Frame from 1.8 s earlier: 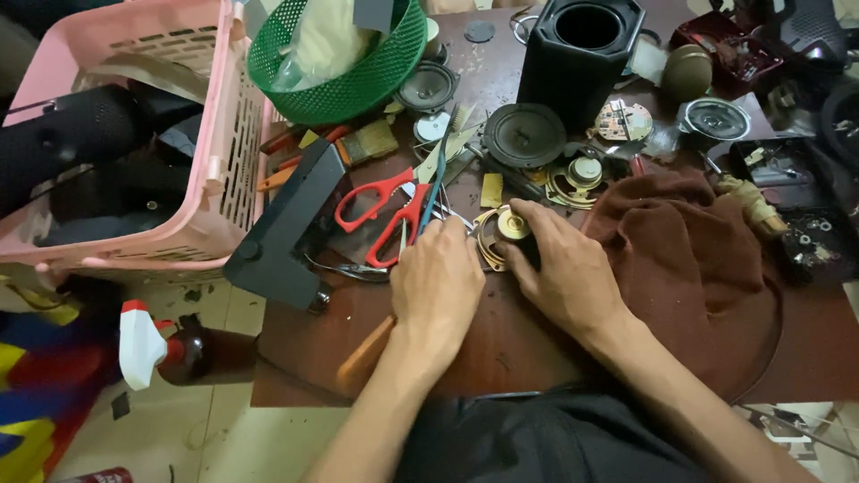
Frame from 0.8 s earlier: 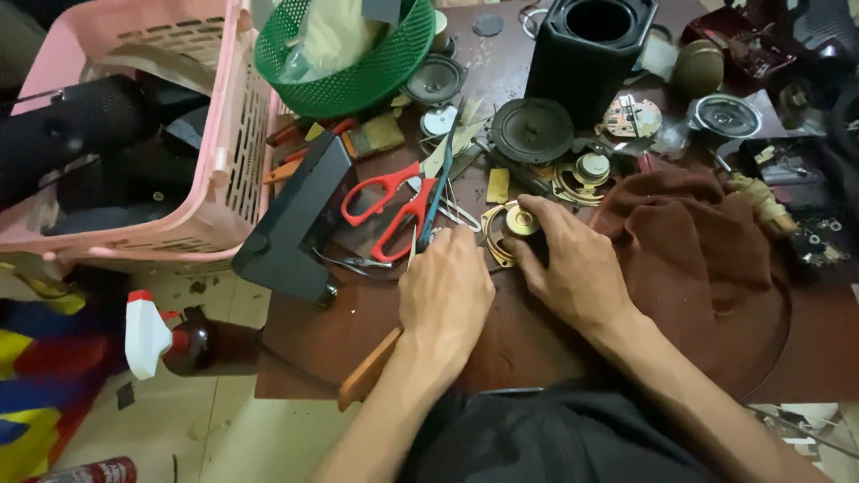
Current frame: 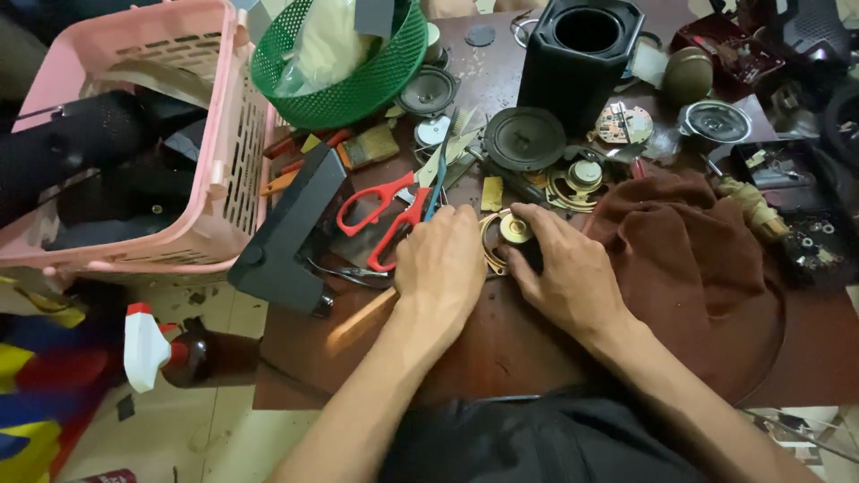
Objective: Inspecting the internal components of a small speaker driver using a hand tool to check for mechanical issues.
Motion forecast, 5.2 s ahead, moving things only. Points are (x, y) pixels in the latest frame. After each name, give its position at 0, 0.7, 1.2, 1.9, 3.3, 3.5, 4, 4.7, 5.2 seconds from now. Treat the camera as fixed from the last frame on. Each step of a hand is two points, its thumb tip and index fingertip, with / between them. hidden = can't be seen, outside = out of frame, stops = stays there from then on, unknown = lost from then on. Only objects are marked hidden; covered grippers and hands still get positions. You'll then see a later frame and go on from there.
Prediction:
knife with wooden handle: (389, 301) (396, 296) (401, 297) (395, 274) (393, 311) (392, 312) (391, 350) (429, 343) (459, 337)
left hand: (461, 244)/(463, 232) (499, 239)/(504, 233) (504, 241)/(504, 239) (499, 219)/(503, 220) (469, 253)/(473, 248) (469, 256)/(469, 248) (462, 278)/(464, 267) (471, 266)/(469, 256) (492, 264)/(491, 251)
right hand: (510, 253)/(511, 206) (516, 263)/(525, 220) (517, 264)/(525, 221) (514, 259)/(523, 216) (520, 254)/(521, 204) (520, 255)/(521, 205) (519, 254)/(523, 208) stops

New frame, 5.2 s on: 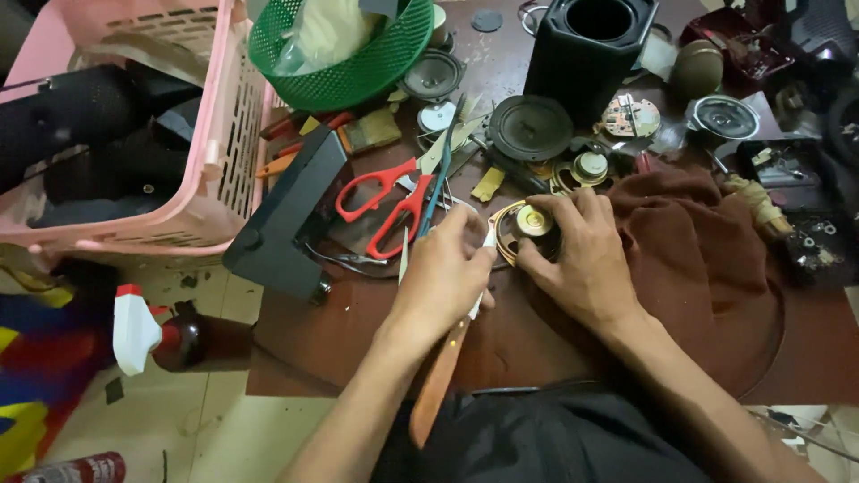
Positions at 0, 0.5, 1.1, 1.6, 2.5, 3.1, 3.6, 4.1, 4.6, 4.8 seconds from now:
knife with wooden handle: (459, 329) (419, 299) (461, 325) (484, 336) (477, 341) (467, 335) (456, 317) (457, 305) (449, 300) (446, 297)
left hand: (496, 256)/(495, 243) (435, 258)/(449, 211) (496, 271)/(496, 255) (508, 275)/(509, 250) (503, 291)/(510, 262) (497, 287)/(508, 253) (493, 266)/(502, 237) (481, 252)/(489, 246) (480, 251)/(483, 245) (474, 245)/(481, 242)
right hand: (523, 247)/(533, 201) (504, 250)/(536, 209) (516, 254)/(532, 217) (513, 243)/(531, 209) stops

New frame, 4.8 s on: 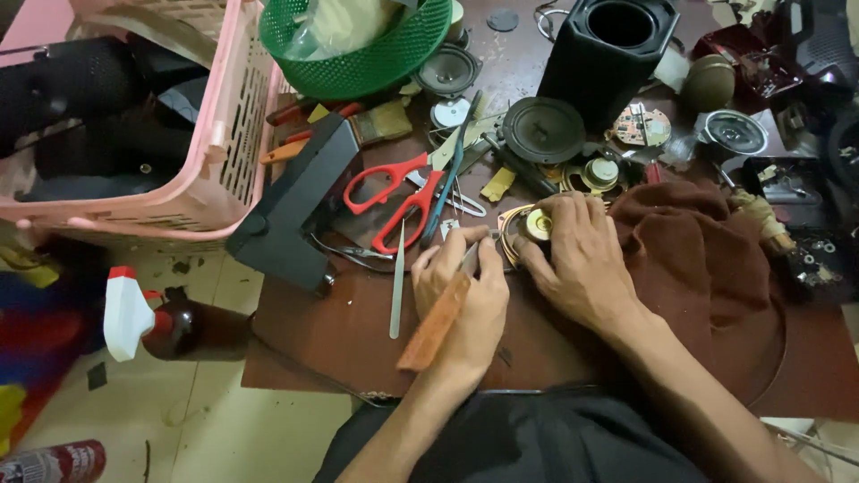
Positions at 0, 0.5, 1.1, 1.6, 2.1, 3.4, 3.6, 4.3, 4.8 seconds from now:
knife with wooden handle: (454, 293) (443, 287) (440, 289) (435, 289) (441, 290) (441, 286) (440, 283) (442, 291) (448, 288)

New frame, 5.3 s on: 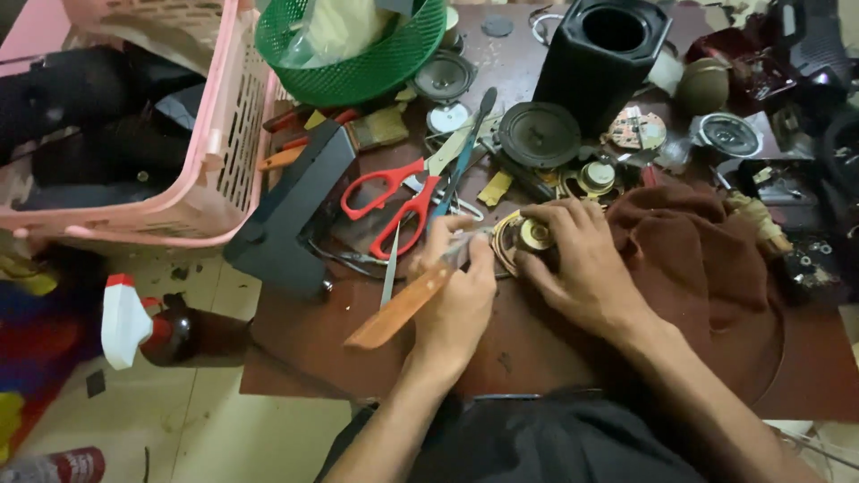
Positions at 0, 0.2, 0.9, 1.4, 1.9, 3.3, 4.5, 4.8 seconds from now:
knife with wooden handle: (428, 280) (419, 287) (441, 279) (444, 303) (423, 288) (430, 278) (408, 273) (435, 291)
left hand: (477, 238)/(475, 226) (471, 242)/(473, 236) (490, 236)/(486, 230) (499, 240)/(493, 229) (479, 234)/(475, 225) (482, 262)/(486, 263) (480, 233)/(484, 225) (476, 267)/(510, 238)
right hand: (521, 257)/(527, 214) (540, 264)/(516, 208) (514, 255)/(533, 218) (516, 250)/(545, 205) (548, 255)/(537, 211) (529, 259)/(528, 221) (541, 259)/(523, 216) (558, 250)/(532, 213)

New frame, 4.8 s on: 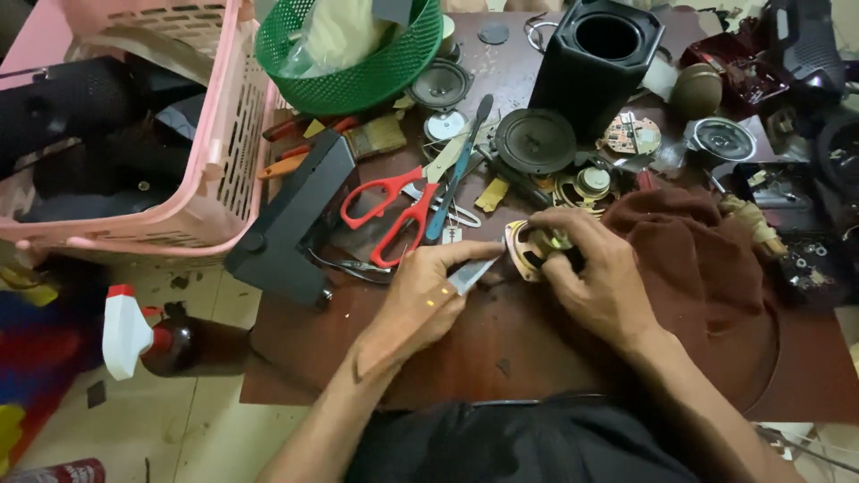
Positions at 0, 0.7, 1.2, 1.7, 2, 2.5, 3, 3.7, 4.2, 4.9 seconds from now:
knife with wooden handle: (435, 298) (409, 315) (393, 326) (399, 314) (399, 310) (400, 304) (410, 322) (409, 321) (408, 321) (381, 316)
left hand: (475, 274)/(508, 244) (489, 248)/(492, 217) (499, 250)/(503, 248) (492, 241)/(494, 234) (483, 238)/(482, 231) (486, 239)/(481, 233) (488, 254)/(491, 241) (483, 254)/(490, 239) (486, 252)/(491, 243) (479, 247)/(477, 244)
right hand: (556, 255)/(529, 219) (551, 257)/(523, 221) (549, 260)/(526, 223) (550, 259)/(525, 222) (541, 262)/(521, 223) (539, 263)/(520, 224) (541, 262)/(521, 222) (538, 264)/(519, 224) (539, 262)/(522, 224) (534, 244)/(536, 209)

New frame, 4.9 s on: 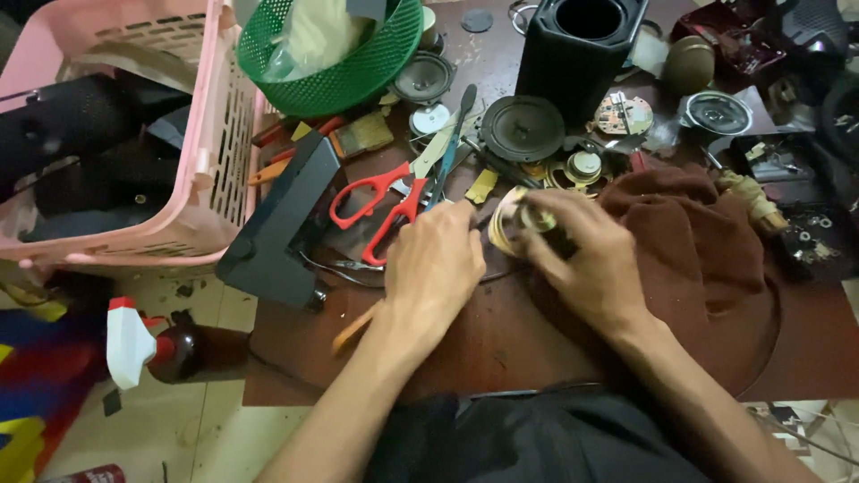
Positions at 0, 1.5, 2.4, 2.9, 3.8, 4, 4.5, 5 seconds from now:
small brass-framed speaker driver: (523, 223) (515, 223) (820, 190) (810, 183) (805, 166) stops
knife with wooden handle: (373, 313) (396, 271) stops
left hand: (471, 239)/(469, 235) (491, 197)/(493, 228) (529, 219)/(533, 222) (526, 226)/(532, 235) (516, 221)/(523, 234) (510, 221)/(521, 221) (482, 255)/(483, 234) (486, 252)/(483, 236)
right hand: (526, 233)/(525, 196) (519, 218)/(521, 216) (809, 197)/(808, 201) (800, 182)/(795, 182) (735, 174)/(753, 164) (637, 154)/(641, 141) (524, 214)/(516, 197) (572, 184)/(613, 167)

